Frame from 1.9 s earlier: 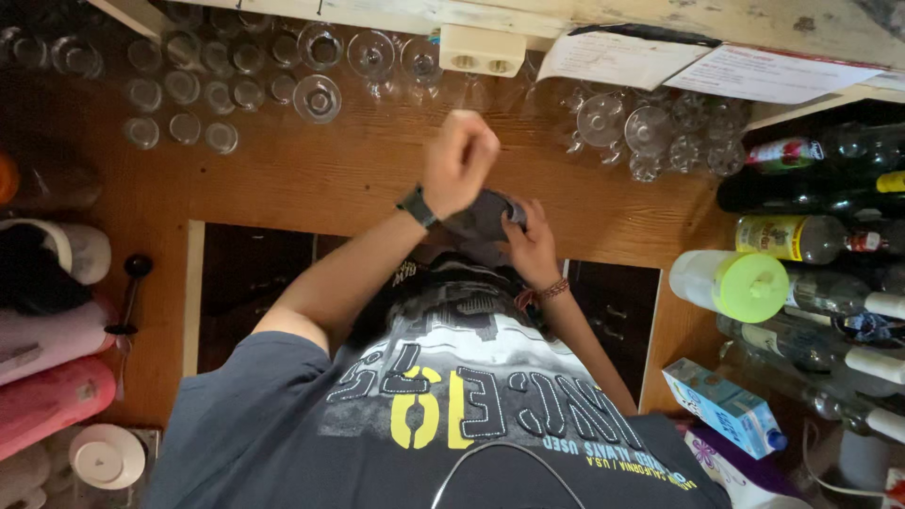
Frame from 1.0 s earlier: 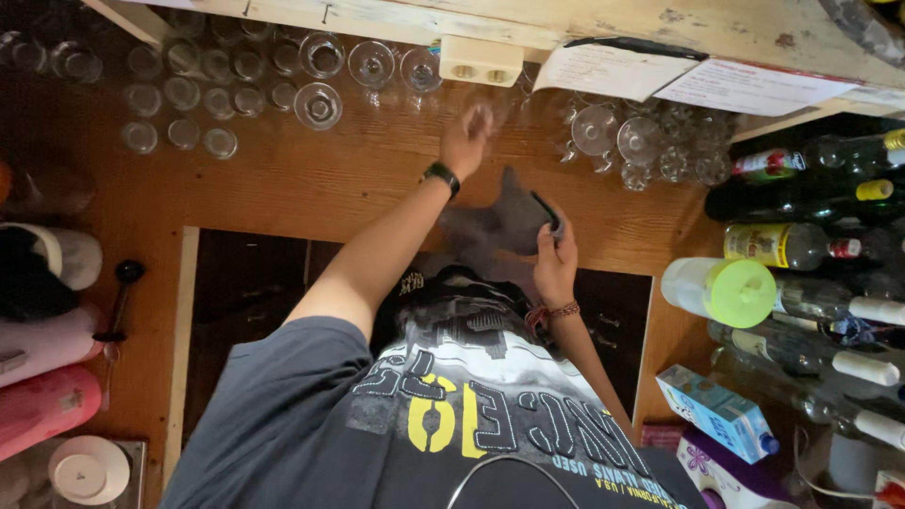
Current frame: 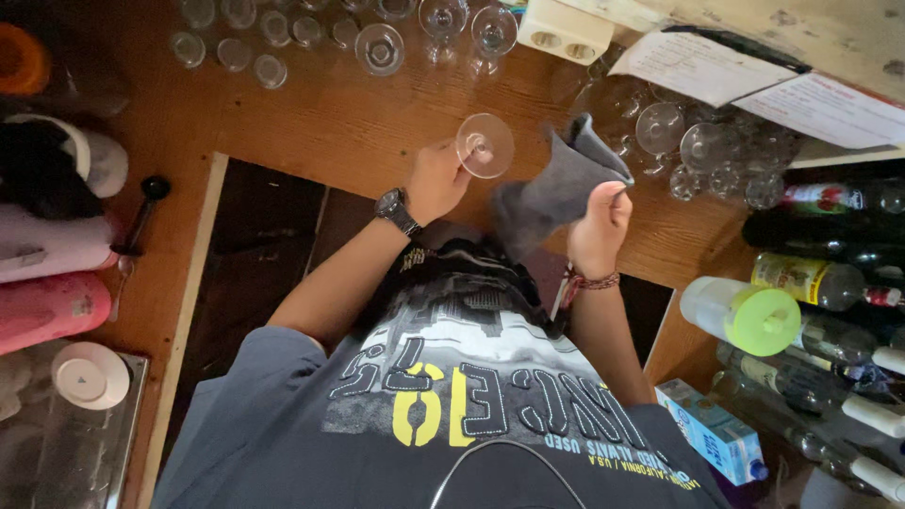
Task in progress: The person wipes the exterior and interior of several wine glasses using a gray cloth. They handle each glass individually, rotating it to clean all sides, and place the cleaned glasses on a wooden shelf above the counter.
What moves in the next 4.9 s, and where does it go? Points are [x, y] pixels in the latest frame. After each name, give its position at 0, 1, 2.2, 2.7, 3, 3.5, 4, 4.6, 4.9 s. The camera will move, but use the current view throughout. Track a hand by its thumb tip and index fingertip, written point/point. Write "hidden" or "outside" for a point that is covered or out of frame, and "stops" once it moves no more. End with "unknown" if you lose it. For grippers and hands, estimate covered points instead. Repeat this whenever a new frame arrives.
gray cloth: [559, 187] [495, 152] [494, 196] [522, 199] [495, 203] [515, 230] [536, 221] [541, 211] [535, 217]
clear martini glass: [478, 153] [482, 174] [482, 189] [525, 183] [495, 194] [477, 202] [500, 210] [517, 171] [519, 172]
left hand: [479, 159]/[482, 137] [486, 184]/[489, 168] [487, 193]/[488, 166] [505, 229]/[516, 145] [514, 229]/[514, 169] [499, 233]/[502, 168] [457, 149]/[455, 130] stops
right hand: [617, 173]/[591, 194] [490, 216]/[483, 175] [474, 217]/[484, 169] [509, 188]/[516, 167] [480, 205]/[489, 168] [499, 221]/[489, 199] [561, 187]/[504, 188] [586, 181]/[548, 168] [547, 197]/[540, 181]

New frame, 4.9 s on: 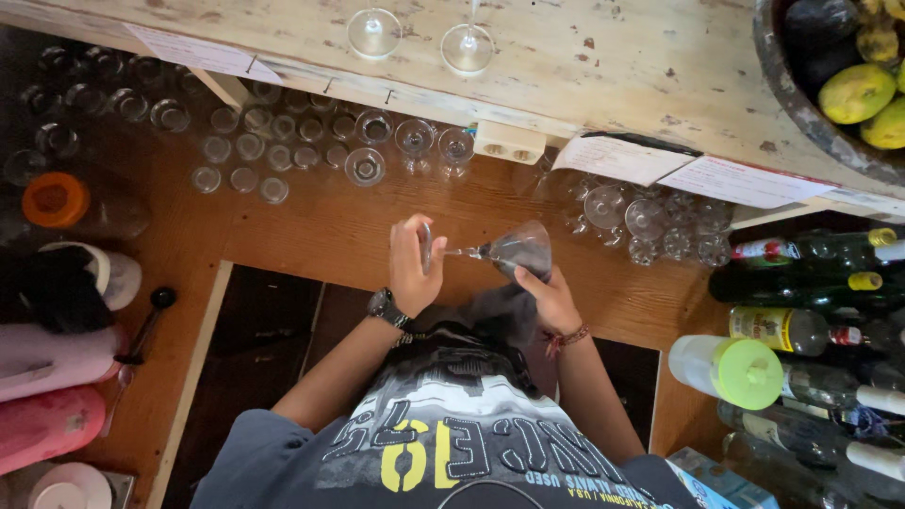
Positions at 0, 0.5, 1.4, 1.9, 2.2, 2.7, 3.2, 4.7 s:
gray cloth: [512, 290] [516, 288] [519, 280] [522, 291] [551, 275] [518, 276] [522, 269] [475, 285]
clear martini glass: [492, 252] [499, 254] [492, 266] [502, 281] [501, 272] [508, 252] [512, 244] [466, 240]
left hand: [442, 238]/[429, 221] [460, 240]/[444, 222] [434, 256]/[431, 260] [444, 267]/[440, 257] [437, 261]/[439, 264] [438, 258]/[447, 264] [447, 261]/[451, 267] [481, 275]/[468, 245]
right hand: [520, 272]/[513, 258] [550, 257]/[537, 246] [537, 265]/[546, 250] [566, 251]/[549, 242] [601, 261]/[578, 241] [555, 273]/[550, 252] [546, 260]/[557, 237] [478, 283]/[479, 262]

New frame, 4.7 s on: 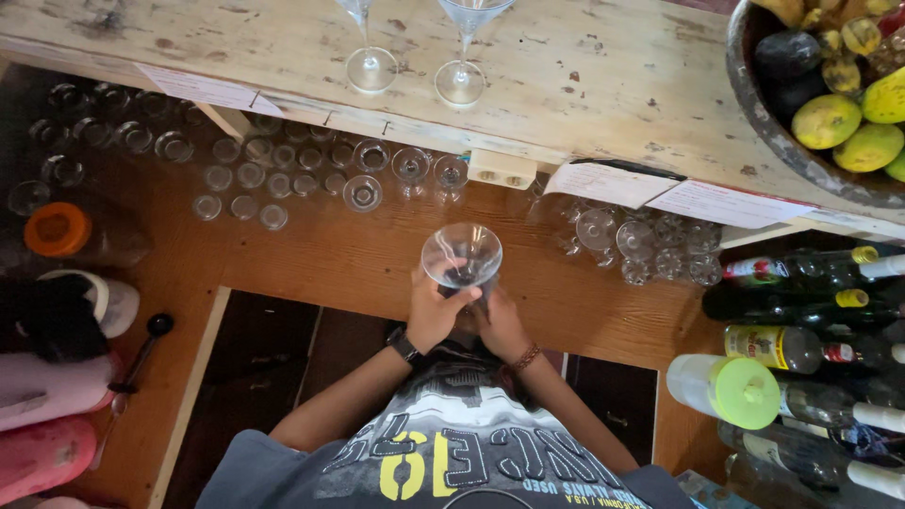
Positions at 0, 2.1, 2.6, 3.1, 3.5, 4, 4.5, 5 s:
gray cloth: [471, 304] [466, 306] [471, 312] [488, 315] [524, 298] [535, 296] [521, 265] [453, 265]
clear martini glass: [537, 198] [537, 198] [537, 198] [537, 198] [532, 196] [527, 173] [496, 267] [457, 280]
right hand: [473, 302]/[474, 281] [493, 303]/[495, 296] [505, 307]/[506, 292] [525, 307]/[532, 291] [564, 302]/[561, 281] [578, 303]/[569, 280] [518, 283]/[520, 270] [466, 294]/[465, 286]

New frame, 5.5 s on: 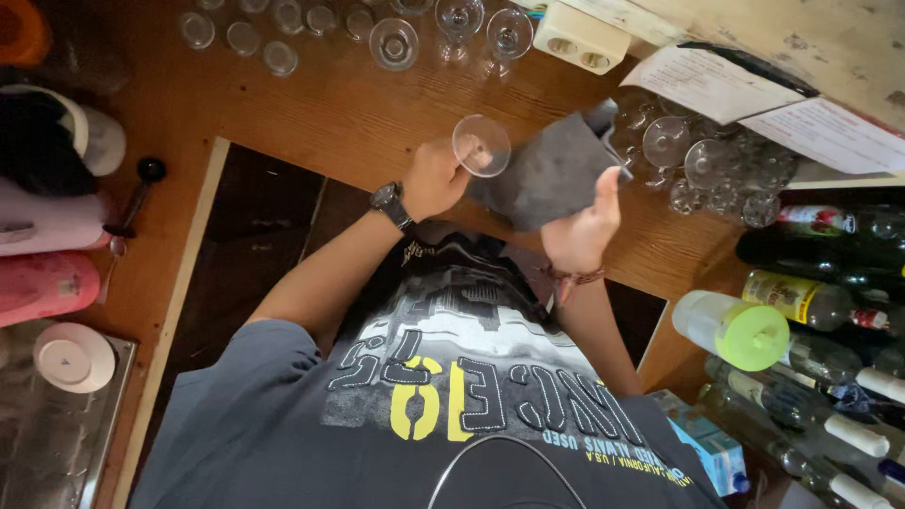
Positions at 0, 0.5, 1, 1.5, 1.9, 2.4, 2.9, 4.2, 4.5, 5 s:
gray cloth: [554, 173] [482, 159] [537, 167] [502, 135] [508, 169] [490, 192] [477, 213] [525, 186] [548, 184] [550, 141]
clear martini glass: [477, 153] [473, 177] [477, 152] [507, 165] [509, 164] [494, 177] [473, 164] [512, 134] [520, 143] [502, 165]
left hand: [475, 163]/[477, 151] [480, 190]/[476, 182] [483, 161]/[485, 151] [492, 177]/[494, 136] [515, 202]/[505, 119] [516, 205]/[524, 142] [494, 194]/[513, 155] [449, 106]/[445, 74] [455, 137]/[440, 118] [450, 154]/[438, 147]
right hand: [601, 171]/[574, 136] [487, 193]/[481, 174] [577, 172]/[546, 145] [500, 183]/[502, 171] [503, 182]/[512, 152] [475, 200]/[488, 160] [477, 225]/[469, 180] [564, 175]/[551, 149] [577, 157]/[589, 147] [528, 165]/[536, 136]

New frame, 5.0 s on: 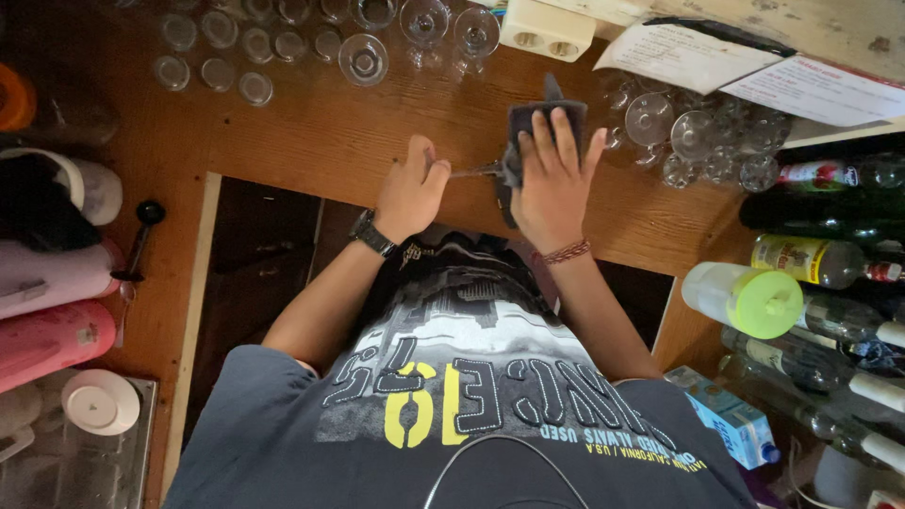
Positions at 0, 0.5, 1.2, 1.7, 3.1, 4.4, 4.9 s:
gray cloth: [540, 141] [565, 158] [543, 207] [553, 172] [544, 171] [532, 180] [529, 178]
clear martini glass: [495, 170] [479, 173] [493, 199] [504, 173] [548, 149] hidden hidden
left hand: [443, 164]/[431, 158] [457, 167]/[448, 152] [434, 151]/[436, 142] [445, 182]/[438, 151] [555, 189]/[546, 142] unknown
right hand: [521, 167]/[526, 138] [488, 185]/[490, 156] [562, 160]/[547, 167] [598, 141]/[571, 136] [519, 179]/[540, 150] [554, 188]/[562, 168] [548, 191]/[556, 169]

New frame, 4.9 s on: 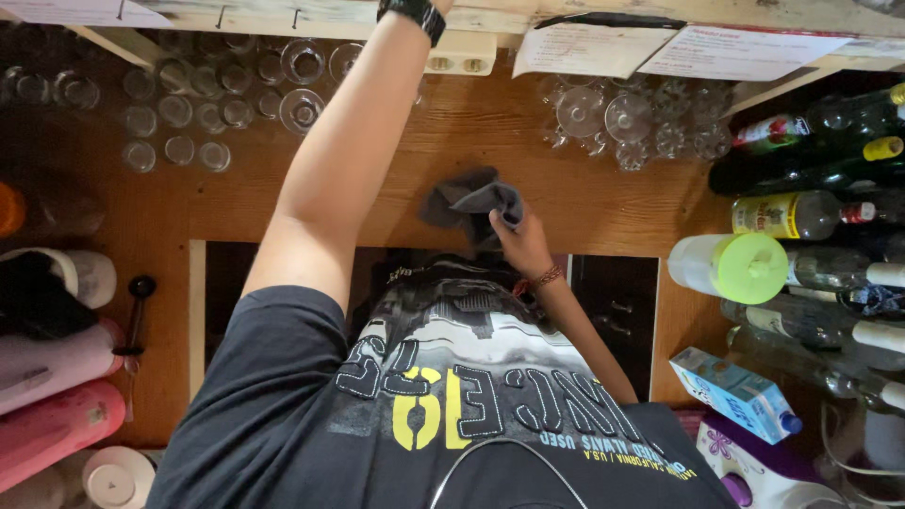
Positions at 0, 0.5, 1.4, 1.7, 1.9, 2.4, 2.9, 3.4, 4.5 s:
gray cloth: [474, 205] [482, 201] [549, 213] [557, 206] [557, 188] [474, 159] [514, 185] [452, 172] [494, 150]
clear stemmed glass: [580, 113] [580, 113] [568, 107] [546, 136] [533, 160] [466, 181] [455, 169] [452, 189] [442, 177]
right hand: [493, 214]/[498, 192] [506, 210]/[505, 207] [589, 214]/[580, 201] [587, 205]/[580, 192] [559, 182]/[551, 166] [472, 194]/[466, 163] [593, 160]/[555, 132] [458, 188]/[455, 152] [548, 163]/[492, 132]

